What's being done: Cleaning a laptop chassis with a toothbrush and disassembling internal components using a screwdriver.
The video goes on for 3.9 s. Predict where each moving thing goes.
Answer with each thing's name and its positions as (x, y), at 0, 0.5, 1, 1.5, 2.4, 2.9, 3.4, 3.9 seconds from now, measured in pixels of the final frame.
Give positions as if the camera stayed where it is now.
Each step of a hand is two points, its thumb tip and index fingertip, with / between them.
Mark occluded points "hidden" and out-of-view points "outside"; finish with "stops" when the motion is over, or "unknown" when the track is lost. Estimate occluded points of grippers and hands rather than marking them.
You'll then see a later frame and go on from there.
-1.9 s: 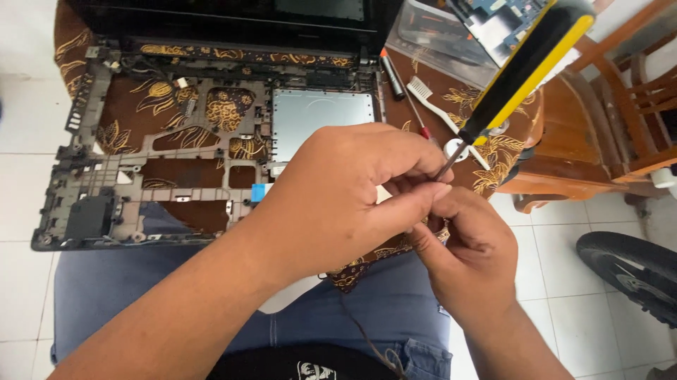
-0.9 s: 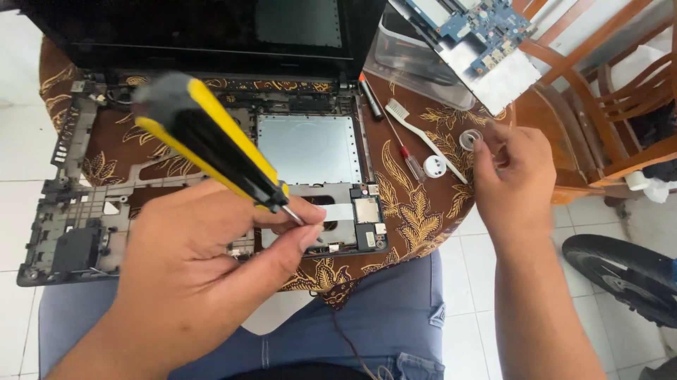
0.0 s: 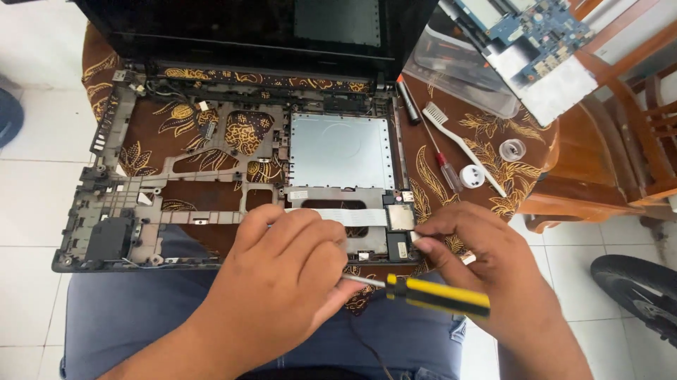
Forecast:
yellow and black screwdriver: (425, 292) (422, 301) (341, 212) (285, 74) (164, 101) (183, 250) (167, 324) outside
small circuit board with ribbon cable: (400, 216) (404, 210) (421, 210) (411, 206) (316, 281) outside outside outside
left hand: (357, 282)/(330, 265) (355, 267)/(324, 263) (271, 221)/(260, 239) (235, 192)/(223, 213) (132, 335)/(171, 267) outside outside outside
right hand: (420, 242)/(418, 233) (429, 241)/(427, 231) (442, 238)/(439, 229) (445, 232)/(449, 223) (371, 311)/(376, 289) outside/(280, 373) outside/(301, 357) (349, 377)/outside

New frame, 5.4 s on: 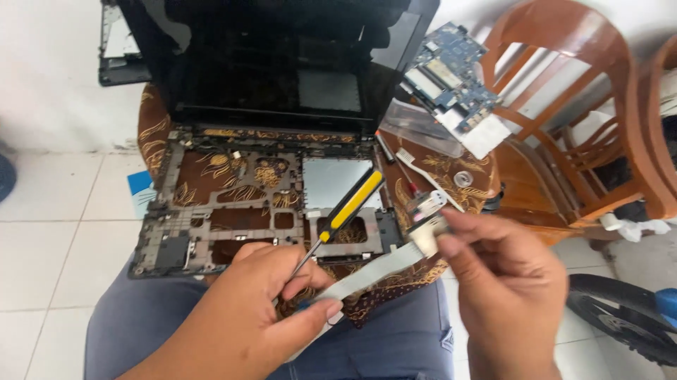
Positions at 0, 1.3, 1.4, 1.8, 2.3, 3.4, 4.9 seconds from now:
yellow and black screwdriver: (348, 208) (262, 177) (269, 179) (340, 221) (359, 236) stops
small circuit board with ribbon cable: (429, 231) (454, 50) (456, 47) (452, 46) (452, 46) hidden hidden
left hand: (332, 306)/(287, 300) (265, 240)/(266, 246) (268, 241)/(246, 253) (318, 270)/(280, 270) (328, 273)/(303, 265) stops
right hand: (439, 242)/(456, 215) (456, 50)/(465, 48) (463, 43)/(475, 35) (400, 225)/(395, 211) (396, 256)/(391, 235) (396, 254)/(391, 236) (396, 216)/(381, 214)

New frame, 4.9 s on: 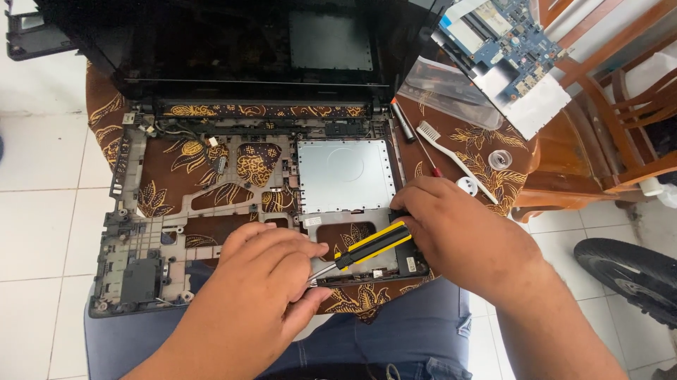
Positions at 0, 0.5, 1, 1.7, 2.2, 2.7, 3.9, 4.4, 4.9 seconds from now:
right hand: (414, 220)/(395, 214) (409, 215)/(396, 216) (414, 280)/(410, 239) (420, 272)/(410, 246) (425, 260)/(414, 245) (424, 261)/(414, 244) (407, 219)/(395, 206) (398, 213)/(393, 215) (397, 213)/(396, 225)

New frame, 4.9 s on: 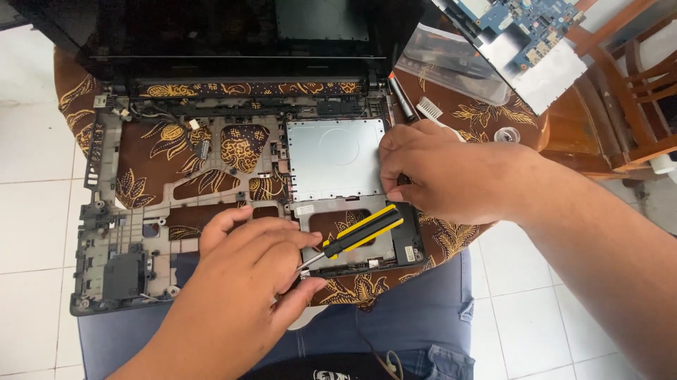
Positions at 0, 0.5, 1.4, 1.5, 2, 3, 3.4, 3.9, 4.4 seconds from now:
yellow and black screwdriver: (358, 233) (354, 233) (358, 234) (359, 234) (360, 233) (281, 191) (347, 228) (356, 224) (394, 304)
long black speaker module: (406, 235) (404, 238) (406, 239) (406, 239) (407, 244) (433, 263) (431, 261) (429, 256) (426, 256)
left hand: (320, 289)/(283, 289) (318, 289)/(279, 293) (318, 291)/(286, 289) (318, 291)/(286, 291) (318, 290)/(284, 293) (226, 285)/(202, 313) (293, 293)/(249, 309) (298, 279)/(261, 298) (271, 293)/(279, 314)
right hand: (394, 195)/(394, 209) (397, 192)/(397, 207) (404, 206)/(393, 191) (411, 214)/(400, 194) (404, 227)/(406, 210) (450, 230)/(452, 213) (448, 229)/(452, 218) (448, 226)/(452, 216) (441, 237)/(442, 225)

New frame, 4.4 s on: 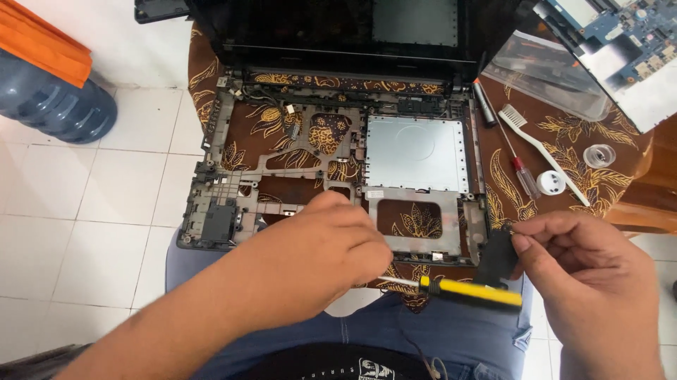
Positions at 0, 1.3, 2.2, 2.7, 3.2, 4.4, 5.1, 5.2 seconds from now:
yellow and black screwdriver: (461, 291) (478, 263) (407, 188) (364, 191) (350, 189) (361, 199) (354, 199) (354, 199)
long black speaker module: (496, 259) (481, 260) hidden hidden (545, 219) (402, 161) stops
left hand: (342, 261)/(349, 278) (374, 259)/(369, 248) (323, 252)/(310, 241) (307, 268)/(280, 249) (293, 255)/(263, 258) (290, 255)/(272, 254) (278, 249)/(270, 257) (277, 250)/(269, 258)
right hand: (515, 242)/(518, 230) (495, 248)/(491, 240) unknown

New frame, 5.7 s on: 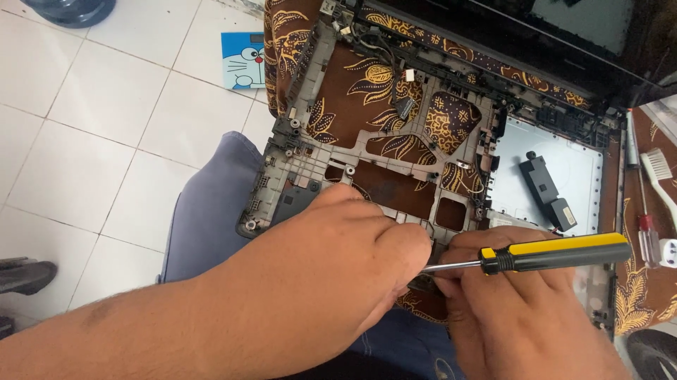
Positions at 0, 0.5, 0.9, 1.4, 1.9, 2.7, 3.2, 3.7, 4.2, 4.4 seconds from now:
yellow and black screwdriver: (544, 254) (537, 240) (369, 107) (230, 102) (308, 145) (283, 117) (177, 80) (204, 97) (214, 113) (215, 112)
open disassembled laptop: (444, 167) (444, 167) (444, 167) (444, 167) (444, 167) (444, 167) (445, 160) (446, 151) stops
left hand: (382, 275)/(379, 288) (366, 284)/(368, 283) (321, 288)/(301, 279) (272, 245)/(205, 262) (289, 253)/(234, 267) (234, 235)/(209, 257) (234, 207)/(247, 168) (255, 213)/(220, 210) (266, 214)/(224, 217) (267, 212)/(227, 214)
right hand: (448, 287)/(443, 271) (448, 291)/(453, 282) (417, 302)/(421, 266) (417, 293)/(414, 284) (399, 283)/(405, 275) (399, 266)/(399, 268) (345, 266)/(359, 222) (315, 251)/(328, 190) (311, 250)/(329, 196) (312, 248)/(329, 196)

